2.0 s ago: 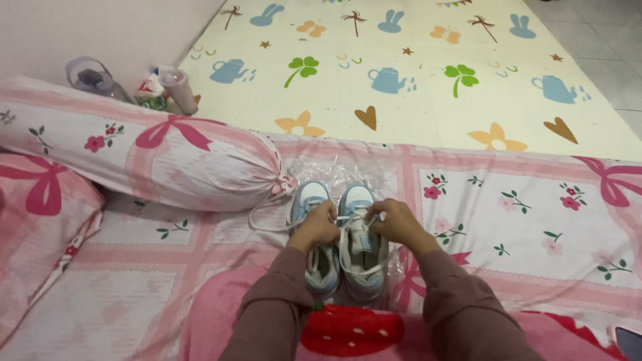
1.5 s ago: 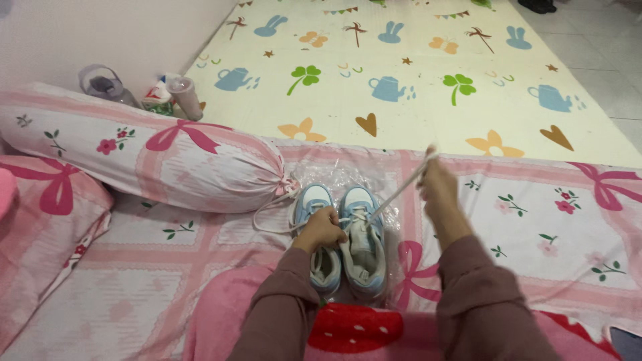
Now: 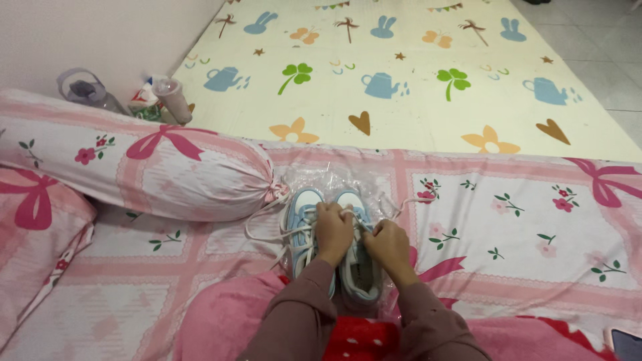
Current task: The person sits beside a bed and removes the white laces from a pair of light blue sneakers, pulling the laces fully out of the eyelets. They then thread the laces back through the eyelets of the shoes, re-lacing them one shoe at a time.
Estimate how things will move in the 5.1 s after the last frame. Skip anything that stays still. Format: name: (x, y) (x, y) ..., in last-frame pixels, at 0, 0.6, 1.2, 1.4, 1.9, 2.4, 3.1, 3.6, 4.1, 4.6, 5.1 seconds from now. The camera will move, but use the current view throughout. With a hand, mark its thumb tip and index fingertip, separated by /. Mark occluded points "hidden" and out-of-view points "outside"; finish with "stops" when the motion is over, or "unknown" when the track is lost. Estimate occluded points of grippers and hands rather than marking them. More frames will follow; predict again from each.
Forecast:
white shoelace: (357, 221) (344, 207) (364, 214) (373, 217) (349, 212) (340, 220) (364, 212) (374, 209) (357, 210) (357, 209) (373, 209)
light blue sneaker: (358, 253) (355, 236) (364, 243) (365, 243) (363, 240) (359, 244) (364, 244) (367, 239) stops
left hand: (351, 209)/(343, 215) (331, 183)/(298, 180) (363, 213)/(356, 204) (363, 213)/(363, 207) (335, 198)/(332, 190) (307, 196)/(303, 184) (346, 227)/(336, 215) (351, 224)/(340, 213) stops
right hand: (368, 233)/(377, 236) (362, 224)/(374, 219) (370, 222)/(379, 222) (373, 223)/(381, 225) (371, 222)/(379, 223) (366, 227)/(375, 225) (379, 223)/(379, 209) (386, 206)/(391, 200) (369, 208)/(373, 205) (358, 215)/(359, 210) (391, 205)/(390, 196)

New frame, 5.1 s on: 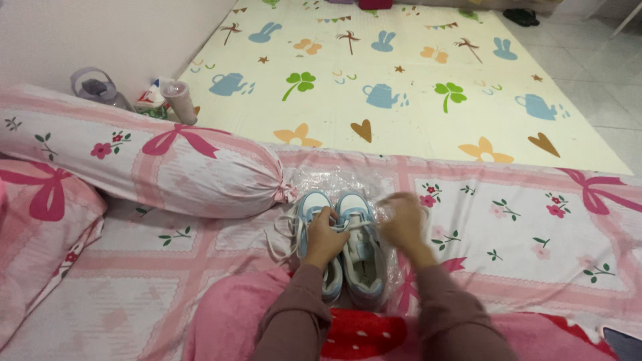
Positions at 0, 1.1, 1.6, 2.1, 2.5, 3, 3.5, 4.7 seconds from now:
white shoelace: (365, 221) (356, 169) (373, 114) (387, 116) (457, 187) (498, 160) (434, 251) (434, 254)
white shoelace: (287, 234) (287, 234) (287, 234) (287, 234) (287, 234) (287, 234) hidden (305, 217)
light blue sneaker: (319, 246) (319, 246) (319, 246) (319, 246) (319, 246) (319, 246) (319, 246) (298, 252)
left hand: (346, 232)/(334, 219) (357, 236)/(335, 212) (371, 118)/(370, 140) (389, 59)/(382, 74) (456, 180)/(457, 173) (502, 96)/(501, 109) (356, 185)/(360, 176) (335, 245)/(329, 236)
right hand: (382, 217)/(382, 208) (364, 132)/(367, 137) (401, 111)/(409, 63) (375, 160)/(367, 157) (443, 144)/(447, 141) (472, 178)/(462, 166) (431, 229)/(433, 216) (319, 188)/(322, 191)

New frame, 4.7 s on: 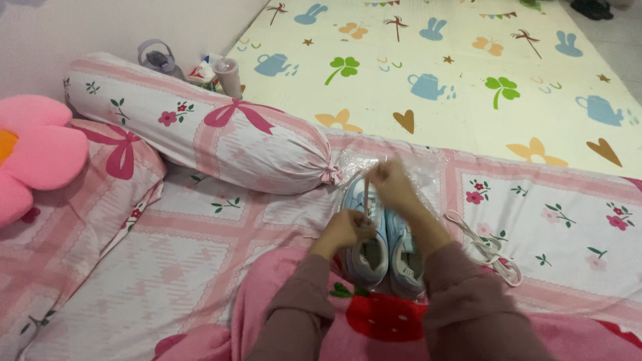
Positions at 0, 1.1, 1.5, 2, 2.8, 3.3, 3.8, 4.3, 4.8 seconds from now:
white shoelace: (366, 201) (364, 209) (362, 216) (365, 216) (367, 215) (363, 219) (372, 220) (363, 217) (365, 210)
left hand: (374, 232)/(368, 223) (363, 235)/(360, 224) (357, 239)/(357, 233) (356, 235)/(360, 225) (362, 234)/(354, 215) (349, 231)/(347, 215) (375, 224)/(368, 219) (364, 201)/(362, 206) (370, 203)/(361, 190)
right hand: (367, 174)/(369, 177) (369, 233)/(372, 227) (368, 235)/(371, 225) (373, 226)/(375, 228) (371, 233)/(375, 225) (375, 227)/(378, 223) (371, 240)/(379, 230) (367, 238)/(379, 229) (364, 224)/(372, 224)

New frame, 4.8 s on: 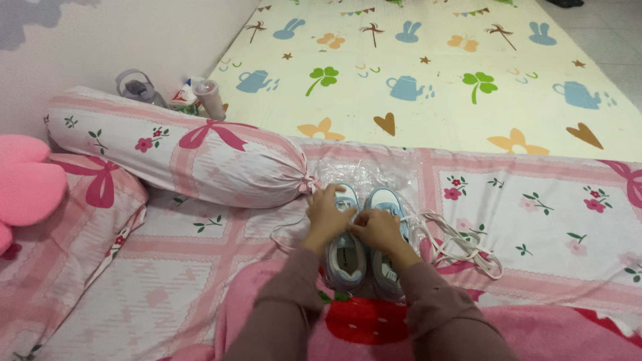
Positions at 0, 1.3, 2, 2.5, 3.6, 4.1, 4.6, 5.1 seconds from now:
white shoelace: (346, 214) (353, 213) (355, 172) (345, 212) (350, 208) (352, 211) (351, 219) (353, 211)
left hand: (353, 207)/(344, 195) (360, 209)/(351, 212) (355, 190)/(359, 190) (347, 234)/(337, 225) (343, 234)/(329, 228) (350, 231)/(339, 227) (339, 233)/(344, 213) (353, 225)/(348, 221)
right hand: (350, 229)/(359, 228) (357, 228)/(359, 226) (395, 128)/(393, 137) (356, 221)/(355, 219) (350, 225)/(350, 225) (354, 230)/(359, 216) (374, 231)/(376, 219) (365, 232)/(371, 225)

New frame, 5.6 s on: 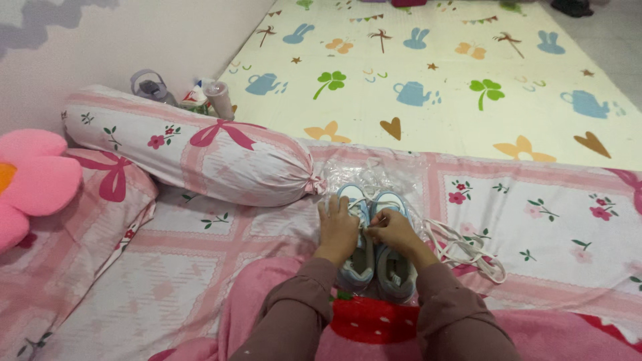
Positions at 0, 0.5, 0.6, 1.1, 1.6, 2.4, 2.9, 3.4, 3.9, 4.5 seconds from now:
white shoelace: (358, 214) (349, 218) (356, 213) (353, 214) (354, 213) (351, 218) (344, 218) (363, 220) (370, 217) (374, 219)
left hand: (357, 227)/(354, 221) (332, 208)/(326, 192) (355, 222)/(352, 213) (343, 227)/(336, 214) (359, 233)/(356, 227) (353, 240)/(340, 224) (338, 230)/(334, 230) (343, 226)/(338, 226) (339, 226)/(337, 227) (338, 226)/(337, 226)
right hand: (366, 229)/(372, 225) (364, 230)/(370, 225) (365, 231)/(372, 224) (365, 231)/(372, 226) (366, 232)/(373, 227) (361, 236)/(364, 219) (350, 237)/(347, 223) (388, 213)/(389, 206) (415, 192)/(420, 197) (432, 182)/(432, 180)

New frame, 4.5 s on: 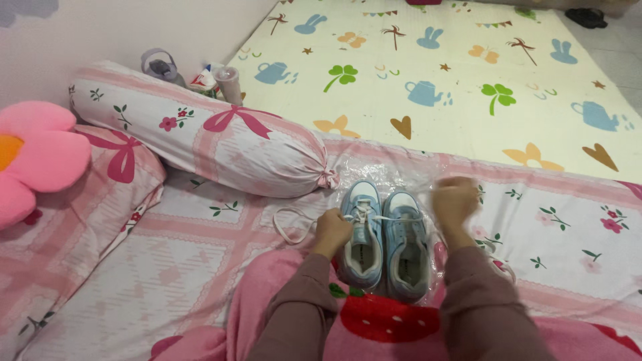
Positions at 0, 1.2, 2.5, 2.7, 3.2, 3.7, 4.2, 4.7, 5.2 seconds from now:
white shoelace: (381, 217) (368, 217) (359, 211) (351, 212) (366, 212) (327, 219) (359, 207) (362, 220) (362, 217)
left hand: (345, 221)/(344, 222) (368, 226)/(366, 221) (362, 217)/(359, 213) (319, 192)/(313, 184) (369, 224)/(365, 215) (267, 183)/(254, 183) (351, 238)/(340, 219) (354, 232)/(343, 228) (349, 228)/(340, 227)
right hand: (444, 183)/(443, 181) (374, 233)/(382, 223) (373, 228)/(384, 231) (371, 228)/(383, 231) (372, 230)/(385, 232) (370, 229)/(384, 231) (383, 189)/(387, 186) (371, 238)/(375, 216) (369, 229)/(372, 211)

